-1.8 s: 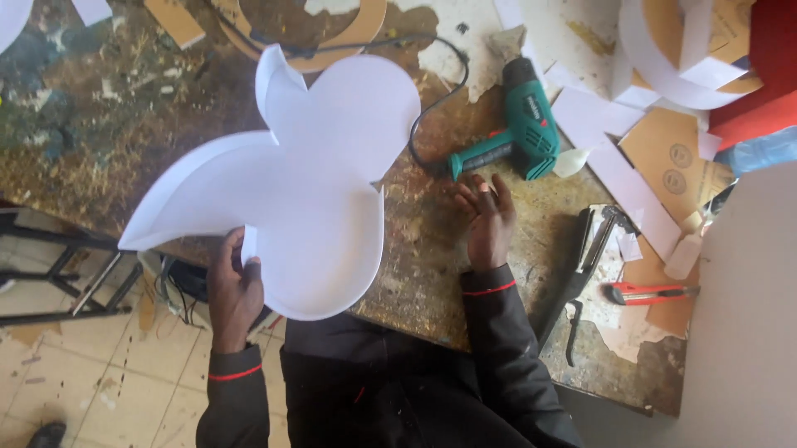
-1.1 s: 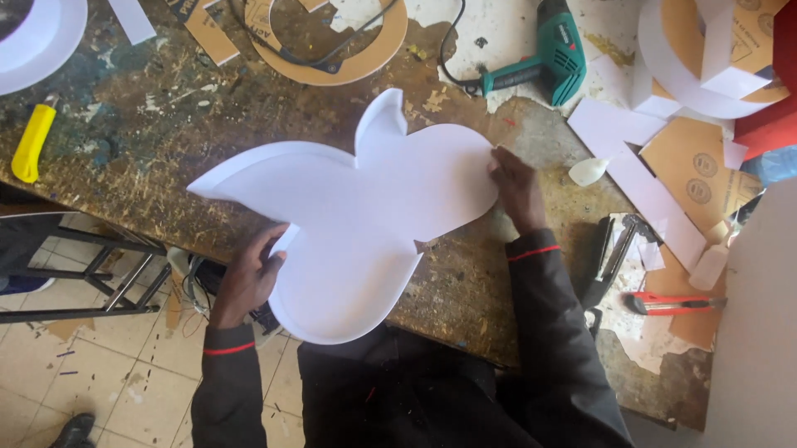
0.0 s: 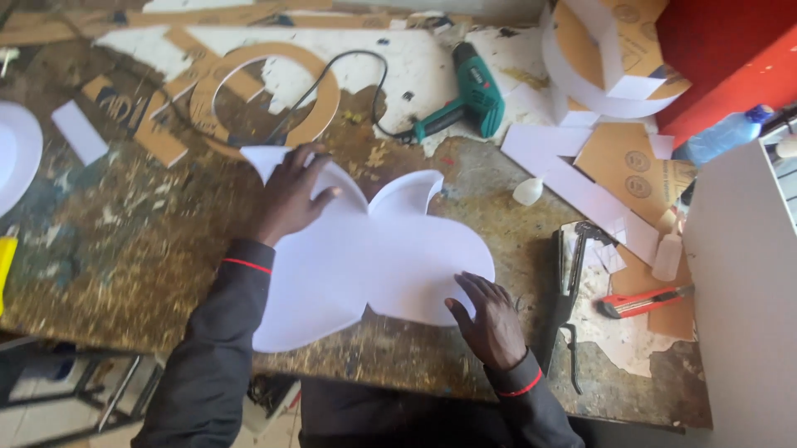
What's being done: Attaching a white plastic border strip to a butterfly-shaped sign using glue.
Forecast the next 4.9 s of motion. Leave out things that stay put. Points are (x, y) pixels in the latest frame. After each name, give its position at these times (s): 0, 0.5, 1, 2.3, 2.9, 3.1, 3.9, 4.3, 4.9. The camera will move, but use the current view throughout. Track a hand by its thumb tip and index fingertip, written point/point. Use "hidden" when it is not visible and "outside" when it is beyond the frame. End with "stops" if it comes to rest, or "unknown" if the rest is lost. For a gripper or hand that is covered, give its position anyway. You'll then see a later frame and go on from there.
long white plastic strip: (286, 20) (286, 20) (286, 20) outside (406, 71) (389, 100) (278, 321) (357, 356) (337, 380)
green heat gun: (476, 93) (483, 77) (509, 114) stops
left hand: (335, 191)/(332, 159) (407, 96)/(391, 82) (425, 86)/(410, 61) (430, 58)/(417, 63) (441, 84)/(419, 94) (431, 116)/(416, 117) (385, 319)/(348, 300) (422, 364)/(421, 346) (373, 320)/(368, 321)
right hand: (446, 301)/(454, 276) (443, 117)/(448, 99) (451, 110)/(455, 116) (605, 11)/(603, 16) (581, 230)/(580, 231) (573, 253)/(575, 253) (517, 257)/(517, 251) (440, 269)/(437, 270) (417, 282)/(404, 261)

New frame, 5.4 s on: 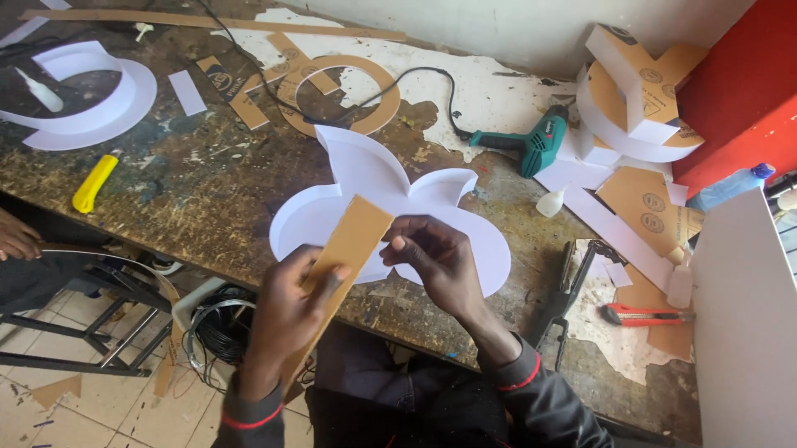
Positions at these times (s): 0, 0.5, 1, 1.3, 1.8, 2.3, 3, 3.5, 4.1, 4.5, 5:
long white plastic strip: (305, 342) (348, 279) (405, 271) (424, 262) (423, 249) (418, 256) (415, 259) (402, 251) (360, 298) (422, 238) (408, 274)
brown backing paper: hidden hidden hidden hidden hidden (435, 226) (440, 236) (424, 227) (398, 244) (437, 259) (380, 287)
left hand: (346, 270)/(344, 271) (363, 273)/(361, 280) (407, 278)/(402, 282) (425, 270)/(416, 279) (422, 260)/(430, 230) (403, 276)/(413, 230) (408, 271)/(420, 232) (412, 254)/(403, 220) (390, 243)/(379, 194) (413, 250)/(427, 249) (369, 291)/(368, 286)
right hand: (396, 242)/(388, 232) (392, 225)/(391, 226) (445, 228)/(446, 235) (462, 221)/(456, 225) (444, 227)/(450, 219) (446, 233)/(440, 239) (440, 234)/(434, 247) (432, 226)/(425, 237) (459, 264)/(444, 277) (444, 222)/(439, 237) (491, 193)/(481, 200)

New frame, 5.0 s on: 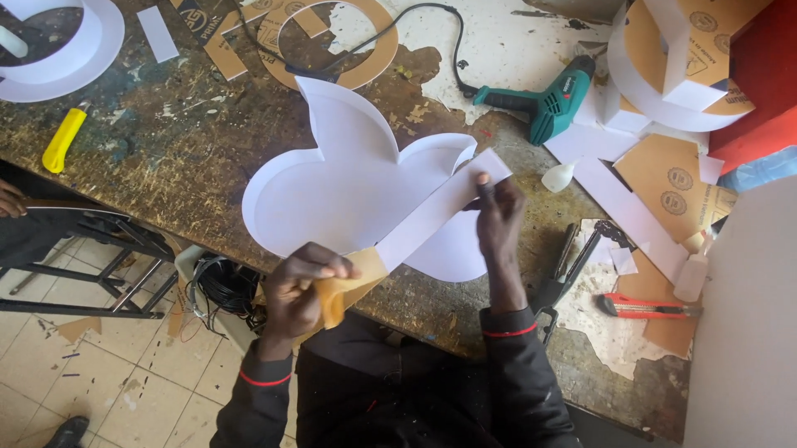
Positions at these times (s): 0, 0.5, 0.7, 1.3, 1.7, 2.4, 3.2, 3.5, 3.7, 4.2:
long white plastic strip: (386, 258) (383, 269) (381, 265) (418, 240) (484, 201) (480, 179) (511, 159) (508, 164) (513, 158) (505, 135)
brown backing paper: (345, 280) (333, 255) (318, 248) (361, 267) (277, 279) (271, 366) (313, 281) (303, 279) (318, 297) (301, 327)
left hand: (334, 283)/(331, 279) (301, 268)/(291, 245) (383, 268)/(361, 280) (378, 263)/(393, 259) (201, 277)/(211, 280) (368, 280)/(358, 303) (280, 270)/(282, 281) (324, 295)/(306, 303) (389, 286)/(367, 308) (374, 255)/(381, 277)
right hand: (483, 172)/(473, 178) (518, 172)/(502, 175) (500, 167)/(482, 164) (400, 233)/(382, 222) (464, 191)/(448, 184) (461, 169)/(433, 162) (470, 172)/(457, 148) (482, 161)/(466, 141) (479, 161)/(456, 144) (411, 212)/(413, 189)

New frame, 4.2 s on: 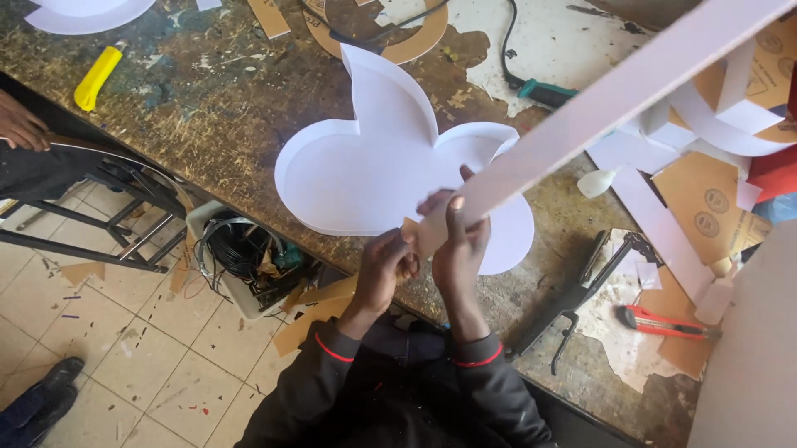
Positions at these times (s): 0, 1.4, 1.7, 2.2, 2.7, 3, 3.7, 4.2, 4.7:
long white plastic strip: (573, 127) (565, 106) (517, 124) (472, 155) (467, 129) (486, 95) (474, 128) (487, 143) (468, 141)
brown backing paper: (330, 296) (334, 279) (379, 263) (360, 254) (321, 285) (332, 281) (328, 288) (205, 306) (255, 262)
left hand: (411, 234)/(414, 257) (418, 250)/(410, 279) (367, 251)/(365, 267) (353, 243)/(356, 264) (243, 275)/(238, 301) (381, 291)/(373, 321) (316, 297)/(334, 296) (171, 313)/(177, 318) (280, 286)/(258, 276)
right hand: (461, 195)/(462, 172) (458, 190)/(444, 193) (477, 164)/(473, 164) (413, 231)/(402, 213) (391, 246)/(391, 203) (380, 233)/(377, 195) (420, 189)/(415, 199) (449, 176)/(434, 185) (402, 210)/(389, 219)

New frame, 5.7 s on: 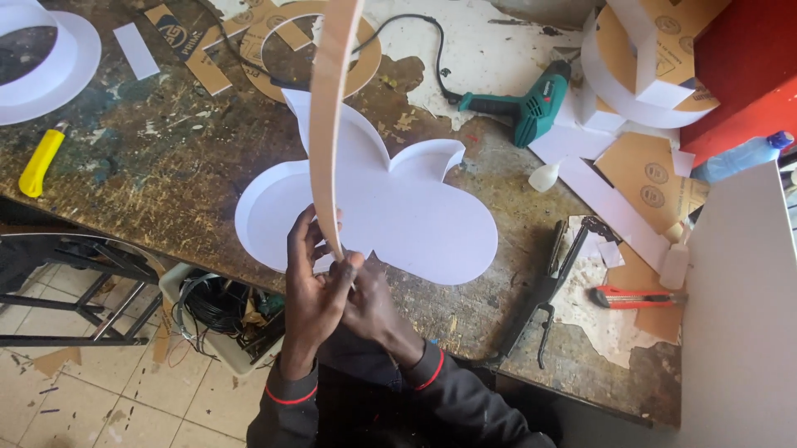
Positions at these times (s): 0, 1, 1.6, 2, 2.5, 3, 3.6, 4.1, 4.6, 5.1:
long white plastic strip: (326, 112) (377, 134) (445, 225) (373, 238) (378, 238) (390, 262) (394, 234) (383, 226) (382, 230) (372, 253)
brown backing paper: hidden hidden hidden hidden (380, 231) (395, 256) (375, 242) (364, 250) (365, 262) (321, 323)
left hand: (360, 258)/(315, 206) (361, 229)/(328, 155) (376, 305)/(363, 251) (374, 248)/(381, 209) (373, 247)/(393, 227) (386, 271)/(403, 246) (373, 253)/(376, 213) (363, 244)/(371, 237) (368, 254)/(373, 261) (294, 374)/(294, 359)
right hand: (325, 283)/(332, 284) (310, 301)/(303, 306) (414, 224)/(417, 186) (342, 309)/(363, 227) (410, 226)/(411, 220) (429, 239)/(427, 242) (401, 261)/(393, 261) (424, 247)/(423, 233) (383, 232)/(374, 229) (422, 193)/(415, 198)

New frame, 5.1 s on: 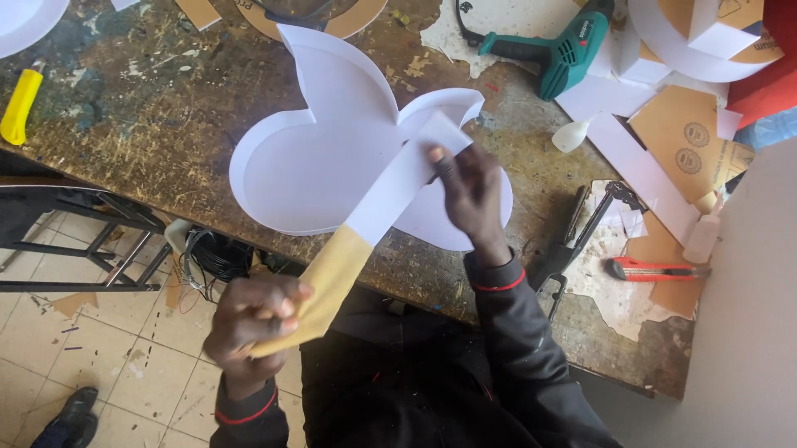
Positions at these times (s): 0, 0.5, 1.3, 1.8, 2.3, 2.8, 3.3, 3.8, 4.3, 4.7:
long white plastic strip: (374, 218) (391, 206) (425, 187) (455, 165) (503, 142) (494, 123) (526, 114) (553, 82) (546, 70) (546, 69)
brown backing paper: (318, 292) (328, 250) (390, 233) (366, 261) (360, 256) (325, 219) (351, 258) (270, 280) (296, 287) (349, 253)
left hand: (288, 345)/(288, 329) (266, 282)/(247, 245) (385, 221)/(390, 227) (345, 292)/(349, 298) (334, 258)/(349, 231) (383, 226)/(393, 229) (354, 293)/(357, 301) (380, 265)/(404, 241) (394, 220)/(407, 222) (326, 265)/(340, 268)
right hand: (432, 151)/(424, 156) (532, 108)/(520, 120) (387, 202)/(383, 202) (447, 149)/(444, 146) (469, 143)/(466, 135) (393, 208)/(404, 167) (449, 154)/(454, 135) (469, 128)/(468, 120) (408, 190)/(420, 152) (436, 153)/(437, 125)

